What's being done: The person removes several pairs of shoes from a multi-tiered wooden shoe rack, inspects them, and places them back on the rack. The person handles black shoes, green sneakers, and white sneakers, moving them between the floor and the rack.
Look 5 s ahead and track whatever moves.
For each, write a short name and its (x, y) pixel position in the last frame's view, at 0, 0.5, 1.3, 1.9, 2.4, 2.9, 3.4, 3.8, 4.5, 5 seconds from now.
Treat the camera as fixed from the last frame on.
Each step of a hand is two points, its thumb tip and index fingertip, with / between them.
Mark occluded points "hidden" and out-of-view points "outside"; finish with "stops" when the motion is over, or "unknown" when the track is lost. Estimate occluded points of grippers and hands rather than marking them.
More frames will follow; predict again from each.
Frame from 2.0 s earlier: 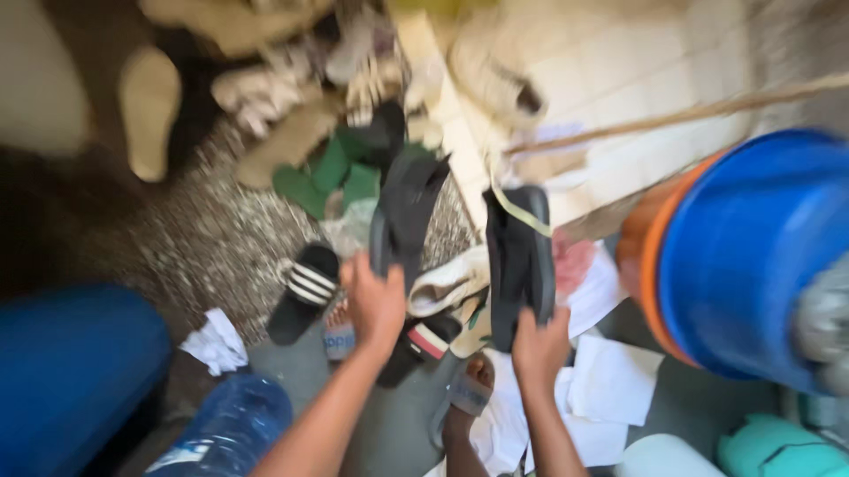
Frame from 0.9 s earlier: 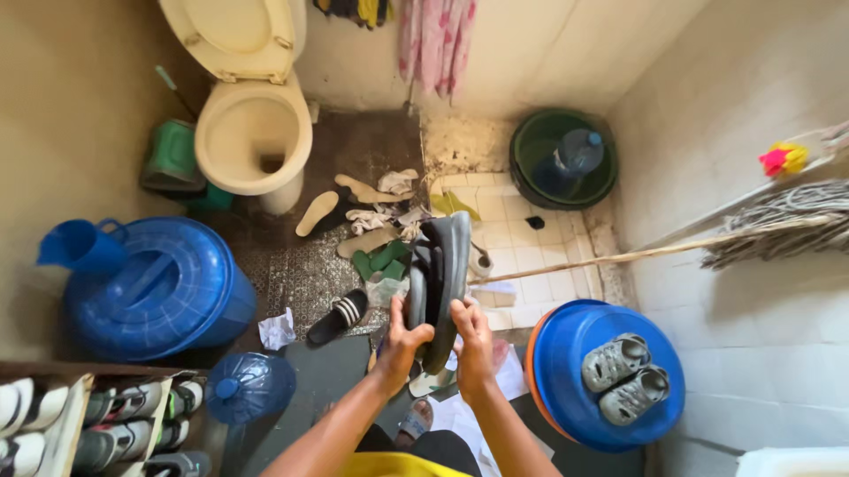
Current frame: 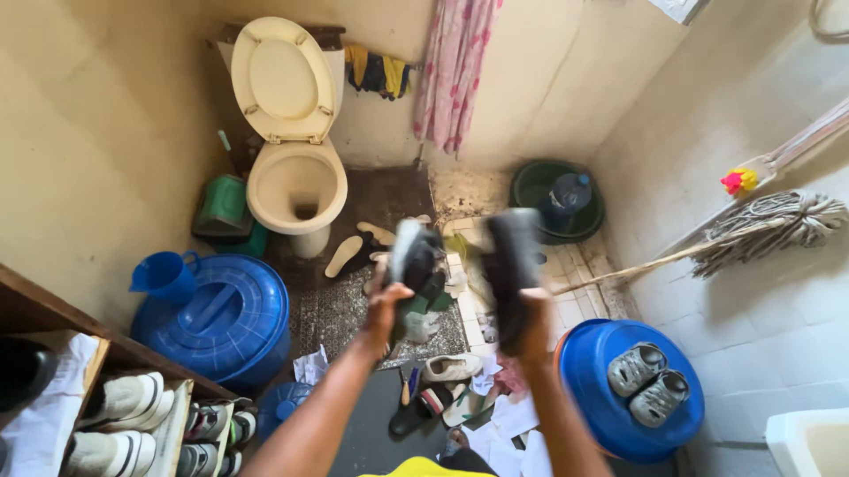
black slip-on shoe: (413, 258) (391, 240) (410, 262) (378, 319) (368, 336) (276, 435) outside outside (362, 464) (291, 457)
black slip-on shoe: (513, 276) (501, 256) (473, 254) (445, 250) (410, 304) (339, 380) (300, 394) (304, 423) (350, 349) (320, 410)
left hand: (409, 280)/(408, 263) (389, 264)/(382, 242) (404, 270)/(400, 258) (351, 329)/(368, 321) (332, 358)/(363, 345) (272, 437)/(249, 404) outside outside (383, 465)/(321, 415) (295, 467)/(274, 442)
right hand: (534, 298)/(522, 292) (533, 262)/(521, 256) (503, 247)/(470, 249) (490, 244)/(446, 247) (451, 283)/(408, 303) (405, 341)/(345, 375) (317, 369)/(292, 355) (278, 413)/(274, 410) (338, 366)/(321, 360) (326, 316)/(309, 329)

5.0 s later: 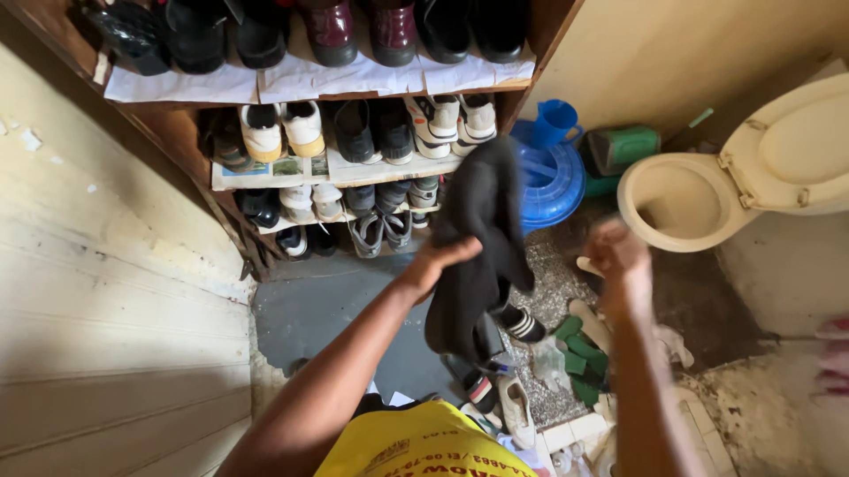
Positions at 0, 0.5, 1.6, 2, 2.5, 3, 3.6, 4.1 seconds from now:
black slip-on shoe: (475, 245) (453, 253) (396, 269) (424, 285) (381, 261) (390, 291) (401, 246) (385, 231)
black slip-on shoe: (513, 258) (491, 277) (530, 280) (478, 282) (511, 270) (491, 287) (460, 241) (474, 237)
left hand: (473, 247)/(480, 231) (450, 246)/(459, 243) (386, 275)/(373, 259) (413, 292)/(404, 274) (375, 266)/(361, 259) (375, 291)/(373, 292) (395, 280)/(375, 253) (387, 273)/(355, 239)
right hand: (600, 241)/(578, 233) (473, 308)/(465, 286) (537, 291)/(525, 284) (495, 301)/(482, 299) (522, 290)/(513, 284) (515, 309)/(501, 301) (475, 292)/(477, 257) (494, 283)/(483, 261)

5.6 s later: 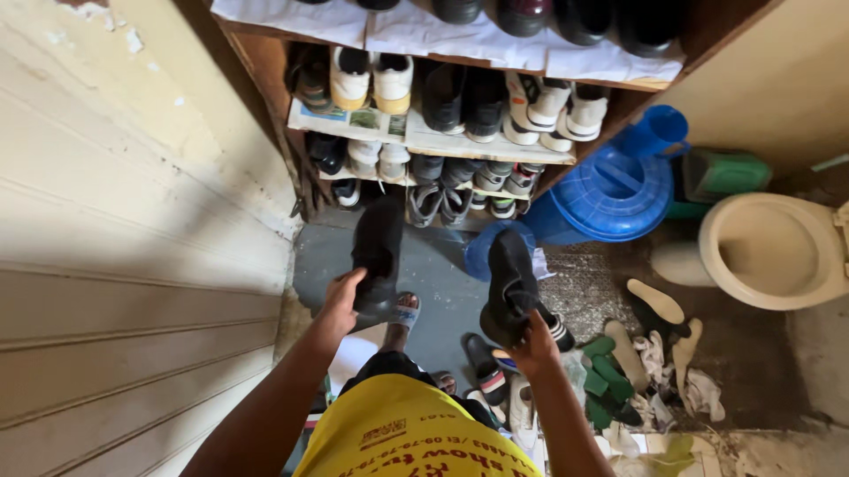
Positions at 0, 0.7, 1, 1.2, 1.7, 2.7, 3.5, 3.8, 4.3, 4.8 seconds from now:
black slip-on shoe: (377, 254) (369, 246) (350, 257) (326, 285) (333, 295) (386, 190) (373, 225) (347, 200) (405, 147) (445, 118)
black slip-on shoe: (511, 286) (470, 270) (472, 277) (486, 292) (450, 289) (463, 203) (463, 240) (444, 210) (479, 152) (482, 107)
left hand: (367, 270)/(366, 267) (349, 272)/(360, 271) (338, 286)/(338, 278) (324, 301)/(326, 295) (324, 315)/(327, 310) (365, 237)/(358, 209) (360, 262)/(349, 240) (338, 240)/(327, 219) (390, 183)/(381, 164) (438, 100)/(433, 96)
right hand: (533, 305)/(513, 306) (510, 298)/(489, 298) (506, 293)/(491, 298) (519, 299)/(498, 304) (489, 298)/(479, 301) (489, 256)/(489, 245) (495, 280)/(491, 275) (484, 248)/(476, 245) (516, 202)/(508, 198) (523, 118)/(516, 125)

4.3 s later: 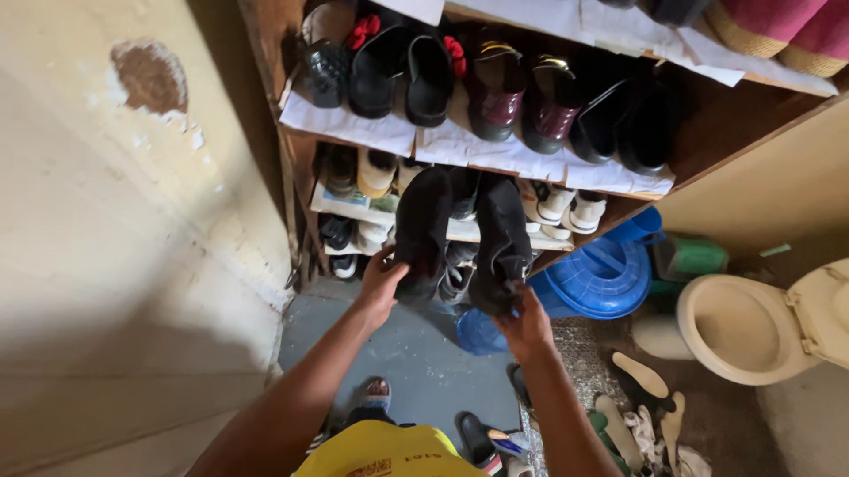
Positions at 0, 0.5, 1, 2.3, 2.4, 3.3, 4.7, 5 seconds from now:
black slip-on shoe: (422, 232) (460, 208) (465, 208) (471, 203) (469, 203) (460, 192) stops
black slip-on shoe: (500, 245) (504, 216) (498, 212) (501, 209) (502, 208) (492, 200) stops
left hand: (407, 265)/(396, 246) (455, 193)/(447, 187) (467, 159)/(454, 160) (473, 219)/(469, 176) (470, 220)/(464, 177) (487, 237)/(482, 219) (698, 369)/(703, 366) (697, 409)/(700, 409)
right hand: (523, 286)/(514, 281) (529, 212)/(521, 217) (533, 181)/(531, 184) (501, 217)/(523, 198) (503, 220)/(527, 197) (676, 390)/(680, 389) outside outside

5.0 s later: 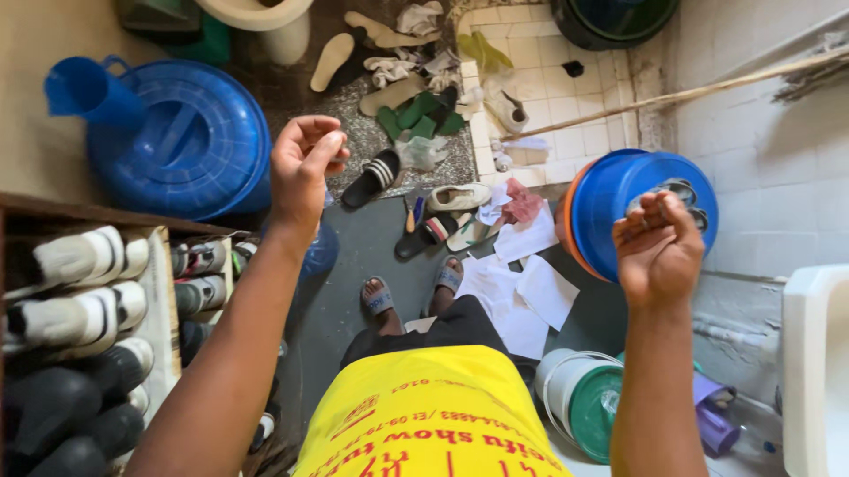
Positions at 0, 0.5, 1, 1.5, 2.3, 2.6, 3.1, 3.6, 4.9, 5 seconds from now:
white sneaker with yellowed sole: (505, 107) (505, 107) (505, 107) (505, 107) (501, 109) (496, 119) (455, 132) (435, 134) (504, 36) (487, 30)
white sneaker with yellowed sole: (458, 197) (458, 197) (458, 197) (458, 197) (458, 197) (458, 197) (459, 213) (483, 214) (505, 169) (498, 162)
left hand: (334, 134)/(334, 127) (409, 142)/(409, 136) (489, 110)/(485, 104) (491, 110)/(489, 104) (481, 130)/(480, 130) (480, 109)/(484, 127) (461, 133)/(453, 121) (433, 143)/(432, 143) (481, 8)/outside (443, 12)/outside
right hand: (673, 200)/(666, 197) (689, 190)/(683, 188) (603, 120)/(602, 119) (512, 130)/(516, 127) (504, 125)/(509, 118) (501, 132)/(509, 125) (429, 223)/(436, 217) (499, 215)/(497, 204) (526, 125)/(510, 100) (515, 120)/(505, 91)

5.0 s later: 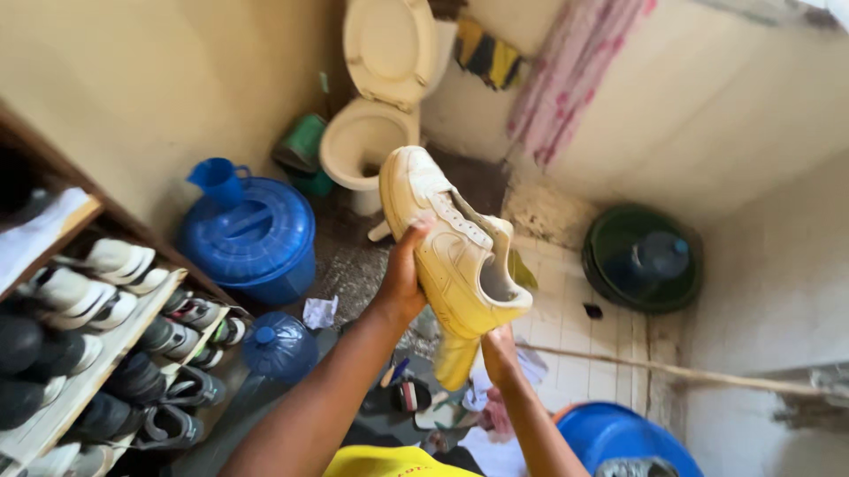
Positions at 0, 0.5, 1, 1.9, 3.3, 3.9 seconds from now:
white sneaker with yellowed sole: (448, 241) (372, 231) (312, 283) (299, 284) outside outside
white sneaker with yellowed sole: (462, 344) (413, 262) (479, 272) (443, 245) outside outside
left hand: (417, 220)/(442, 214) (345, 211)/(350, 209) (274, 243)/(287, 247) (231, 268)/(286, 251) outside outside
right hand: (477, 313)/(481, 292) (430, 281)/(453, 226) (475, 298)/(502, 249) (440, 260)/(463, 222) outside outside

